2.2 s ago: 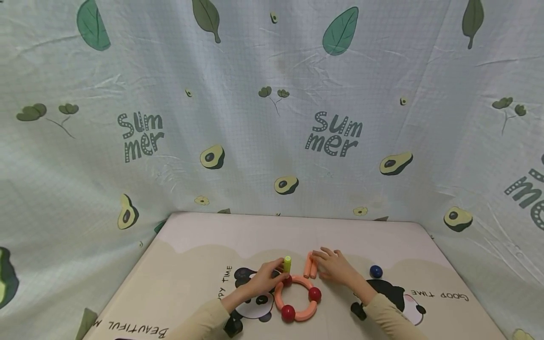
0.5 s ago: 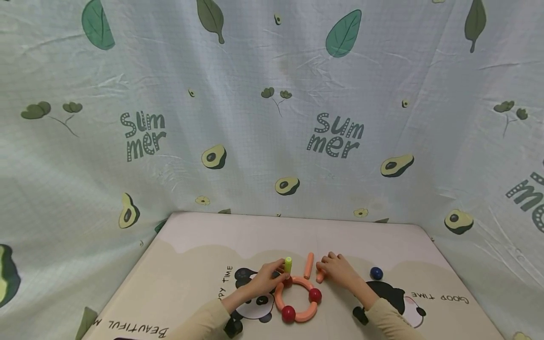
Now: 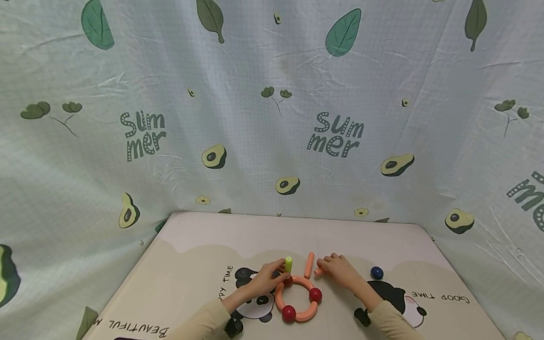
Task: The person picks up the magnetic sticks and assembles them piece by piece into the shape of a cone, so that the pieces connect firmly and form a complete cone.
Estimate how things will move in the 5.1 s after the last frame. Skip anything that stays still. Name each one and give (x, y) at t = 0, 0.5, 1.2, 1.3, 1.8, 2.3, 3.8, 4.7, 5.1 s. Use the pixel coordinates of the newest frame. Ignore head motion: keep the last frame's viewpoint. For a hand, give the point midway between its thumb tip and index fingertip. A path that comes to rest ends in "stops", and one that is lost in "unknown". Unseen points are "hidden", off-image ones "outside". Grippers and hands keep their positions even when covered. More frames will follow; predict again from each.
right hand: (318, 269) (318, 270) (317, 268) (317, 268) (316, 267) (315, 266) (312, 277) (315, 279) (316, 287)

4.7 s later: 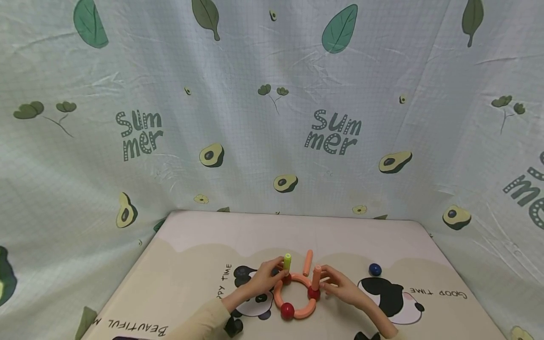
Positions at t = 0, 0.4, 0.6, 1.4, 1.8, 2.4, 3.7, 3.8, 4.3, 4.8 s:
right hand: (313, 276) (315, 284) (315, 284) (313, 270) (313, 259) (311, 254) (311, 253) (312, 253) (314, 249) (311, 257)

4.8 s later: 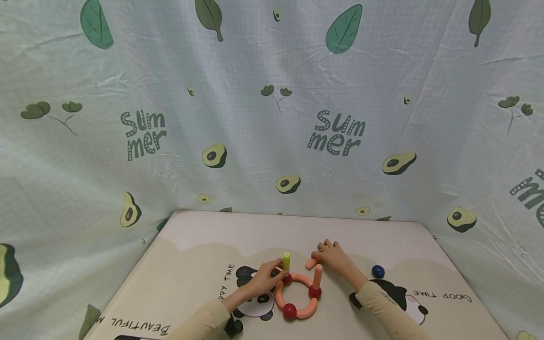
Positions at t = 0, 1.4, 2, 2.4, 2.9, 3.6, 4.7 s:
orange magnetic stick: (314, 262) (312, 252) (310, 251) (309, 252) (307, 257) (304, 267) (291, 290)
right hand: (313, 258) (311, 250) (309, 251) (308, 253) (301, 260) (297, 270) (287, 287)

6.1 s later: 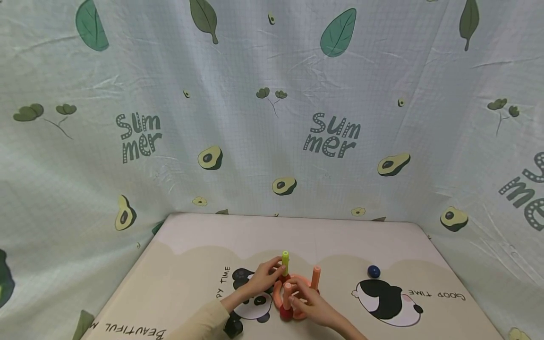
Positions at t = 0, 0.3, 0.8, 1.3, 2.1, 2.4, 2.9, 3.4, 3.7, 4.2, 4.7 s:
right hand: (283, 289) (288, 286) (295, 281) (308, 275) (337, 264) (350, 262) (360, 263) (363, 266) (364, 269) stops

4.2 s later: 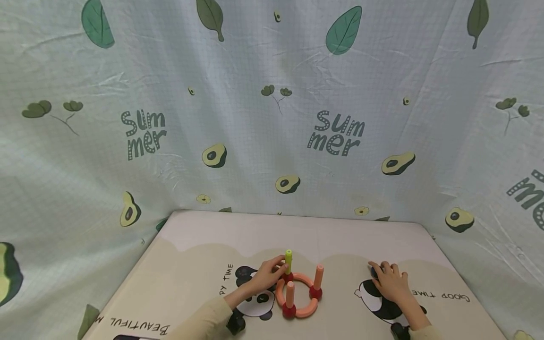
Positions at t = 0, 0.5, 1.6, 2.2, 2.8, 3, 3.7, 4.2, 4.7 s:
dark blue magnetic ball: (374, 272) (372, 271) (368, 266) (361, 261) (350, 257) (347, 254) (333, 252) (325, 249) (316, 248)
right hand: (368, 272) (367, 271) (361, 266) (355, 259) (346, 257) (342, 255) (329, 252) (319, 250) (310, 247)

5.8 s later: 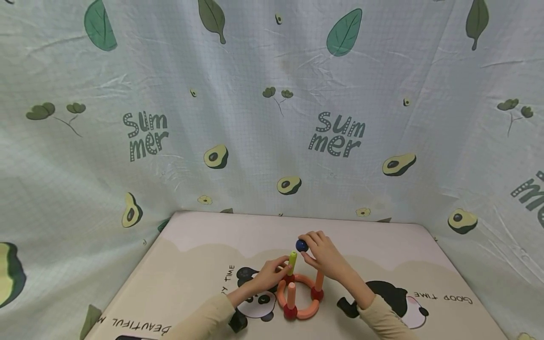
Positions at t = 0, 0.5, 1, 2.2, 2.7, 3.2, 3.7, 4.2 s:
right hand: (296, 246) (292, 247) (291, 250) (301, 250) (308, 254) (313, 264) (314, 270) (311, 269)

